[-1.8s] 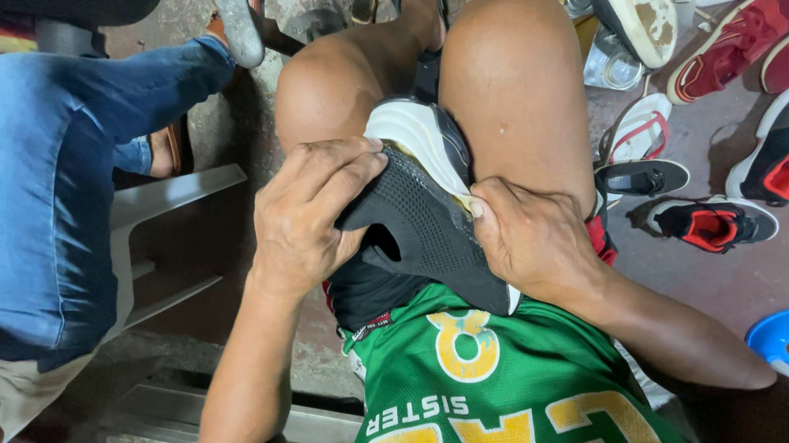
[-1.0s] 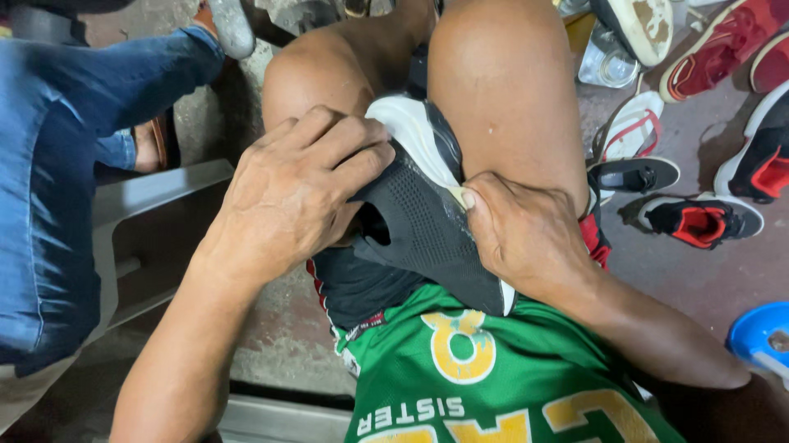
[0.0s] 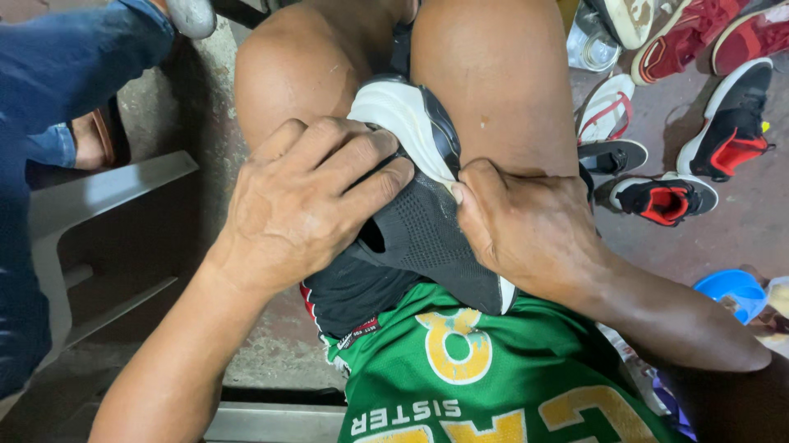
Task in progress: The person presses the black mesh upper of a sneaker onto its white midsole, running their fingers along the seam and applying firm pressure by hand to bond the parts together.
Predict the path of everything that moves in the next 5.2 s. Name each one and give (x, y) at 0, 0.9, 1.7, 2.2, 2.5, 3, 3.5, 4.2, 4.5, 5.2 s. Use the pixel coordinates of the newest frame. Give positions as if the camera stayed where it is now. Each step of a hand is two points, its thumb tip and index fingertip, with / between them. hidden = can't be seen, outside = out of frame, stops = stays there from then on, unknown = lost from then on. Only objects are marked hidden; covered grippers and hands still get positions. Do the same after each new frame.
black mesh sneaker with white sole: (423, 203) (429, 206) (434, 197) (434, 195) (432, 200) (433, 210) (436, 217) (428, 202) (409, 206) (408, 189)
left hand: (376, 195)/(402, 166) (391, 201)/(412, 181) (407, 210)/(419, 168) (405, 203)/(417, 165) (398, 192)/(407, 171) (405, 230)/(420, 186) (392, 235)/(422, 191) (381, 230)/(401, 192) (364, 230)/(373, 228) (393, 222)/(372, 215)
right hand: (459, 197)/(477, 193) (460, 202)/(487, 197) (455, 207)/(480, 206) (458, 209)/(484, 204) (457, 215)/(483, 206) (461, 223)/(482, 216) (461, 219)/(483, 215) (454, 255)/(486, 207) (463, 241)/(482, 215) (452, 217)/(476, 204)

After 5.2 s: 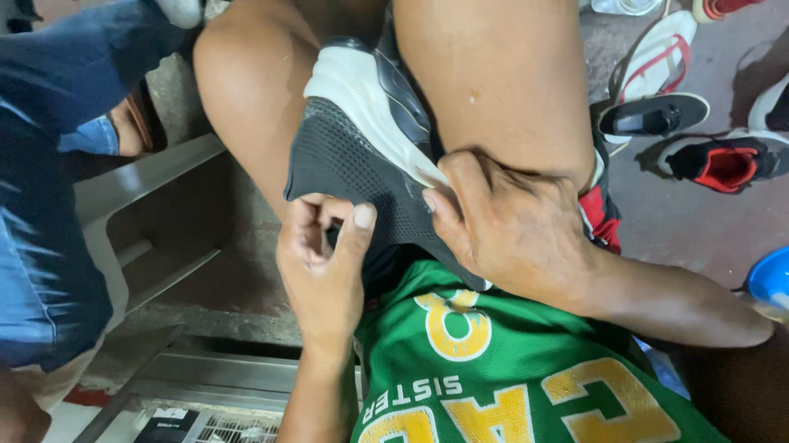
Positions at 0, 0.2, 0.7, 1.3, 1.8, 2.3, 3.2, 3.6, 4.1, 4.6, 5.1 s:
black mesh sneaker with white sole: (382, 172) (381, 177) (381, 180) (387, 174) (393, 178) (397, 178) (390, 187) (397, 197) (406, 203) (407, 204) (413, 202)
left hand: (368, 208)/(350, 201) (408, 213)/(401, 205) (417, 195)/(419, 187) (420, 195)/(427, 187) (421, 212)/(429, 194) (434, 234)/(421, 210) (438, 251)/(431, 213) (295, 288)/(311, 236) (420, 226)/(430, 200) (427, 260)/(431, 250) (419, 250)/(456, 218)
right hand: (430, 199)/(455, 183) (428, 201)/(455, 192) (432, 193)/(453, 185) (438, 204)/(447, 184) (455, 211)/(462, 181) (462, 228)/(464, 173) (464, 211)/(445, 170) (467, 208)/(441, 163) (469, 213)/(445, 172) (477, 199)/(456, 168) (469, 211)/(448, 181)

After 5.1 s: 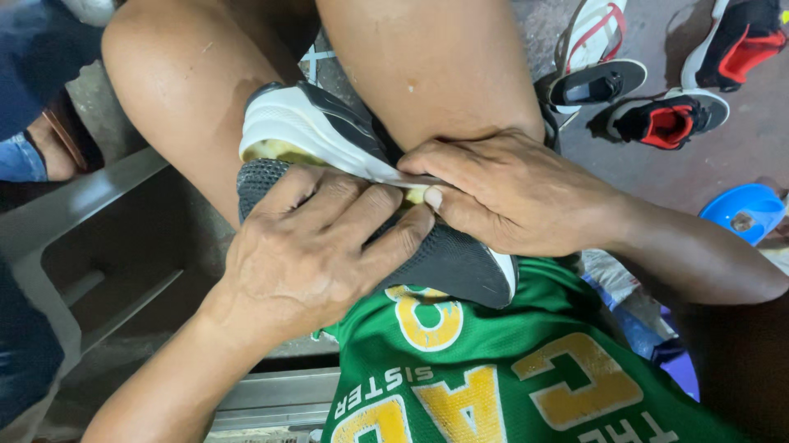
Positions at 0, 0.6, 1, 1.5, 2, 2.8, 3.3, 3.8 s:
black mesh sneaker with white sole: (376, 197) (382, 204) (373, 197) (374, 206) (364, 219) (339, 211) (355, 210) (338, 214)
left hand: (387, 246)/(421, 209) (405, 238)/(412, 226) (409, 234)/(411, 214) (392, 235)/(390, 227) (343, 272)/(283, 254) (358, 253)/(354, 235) (369, 232)/(380, 235) (374, 230)/(386, 233)
right hand: (434, 201)/(411, 172) (467, 224)/(423, 171) (460, 221)/(426, 164) (464, 234)/(429, 174) (469, 235)/(429, 183) (447, 266)/(421, 193) (391, 247)/(417, 176) (393, 224)/(396, 209)

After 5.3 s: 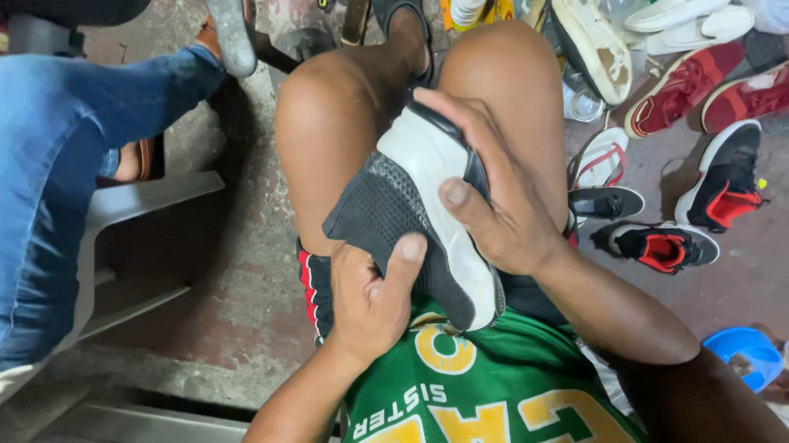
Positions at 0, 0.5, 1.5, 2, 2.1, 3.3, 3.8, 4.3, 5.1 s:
black mesh sneaker with white sole: (419, 215) (418, 213) (506, 272) (487, 265) (481, 267) (459, 264) (457, 267) (448, 258) (441, 282)
left hand: (423, 235)/(427, 220) (420, 210)/(420, 183) (320, 206)/(364, 130) (412, 175)/(420, 112) (393, 159)/(412, 116) (432, 167)/(461, 133) (445, 183)/(465, 144) (393, 169)/(443, 127) (392, 240)/(444, 164)
right hand: (444, 180)/(433, 101) (470, 152)/(425, 108) (485, 143)/(397, 175) (515, 178)/(454, 148) (508, 181)/(456, 138) (476, 247)/(466, 200) (464, 263)/(483, 223) (468, 272)/(482, 187) (460, 268)/(477, 220)

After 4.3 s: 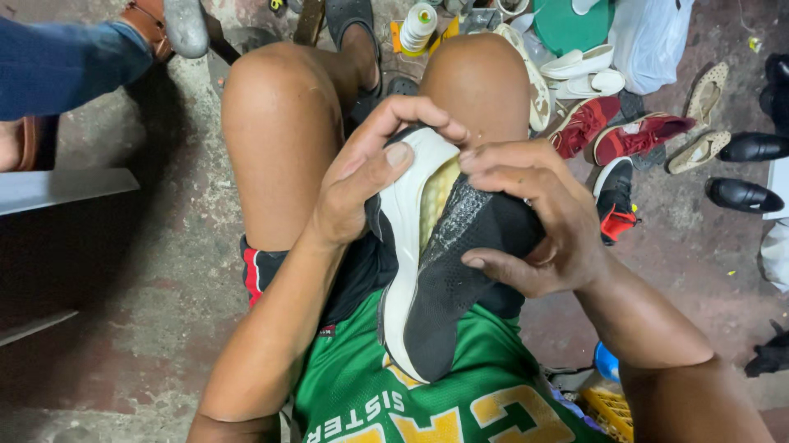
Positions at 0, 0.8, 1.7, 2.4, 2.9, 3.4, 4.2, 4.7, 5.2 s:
black mesh sneaker with white sole: (444, 240) (447, 256) (448, 217) (418, 195) (428, 207) (458, 211) (464, 222) stops
left hand: (401, 153)/(438, 126) (418, 205)/(446, 152) (414, 131)/(461, 14) (441, 205)/(433, 195) (403, 238)/(416, 222) (463, 235)/(493, 196) (445, 242)/(474, 207) (470, 240)/(455, 211) (450, 244)/(461, 211)
right hand: (459, 255)/(480, 172) (455, 249)/(478, 199) (478, 215)/(473, 112) (442, 222)/(465, 157) (485, 200)/(484, 141) (483, 214)/(472, 146) (478, 216)/(462, 162) (473, 219)/(457, 167) (478, 218)/(460, 168)

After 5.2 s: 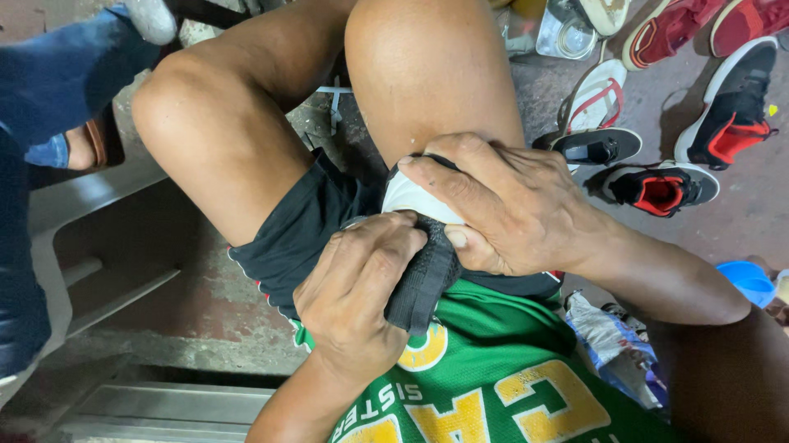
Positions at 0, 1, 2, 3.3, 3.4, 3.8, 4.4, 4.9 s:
black mesh sneaker with white sole: (425, 234) (417, 246) (417, 240) (347, 228) (349, 228) (345, 231) (344, 231) (343, 223)
left hand: (410, 264)/(412, 231) (412, 237)/(393, 225) (405, 210)/(367, 215) (365, 234)/(353, 204) (366, 233)/(347, 204) (370, 241)/(340, 207) (371, 248)/(345, 214) (370, 236)/(354, 201)
right hand: (448, 223)/(416, 161) (456, 223)/(424, 163) (445, 215)/(415, 143) (347, 156)/(337, 140) (349, 155)/(338, 140) (351, 177)/(328, 140) (350, 202)/(334, 147) (351, 184)/(344, 129)

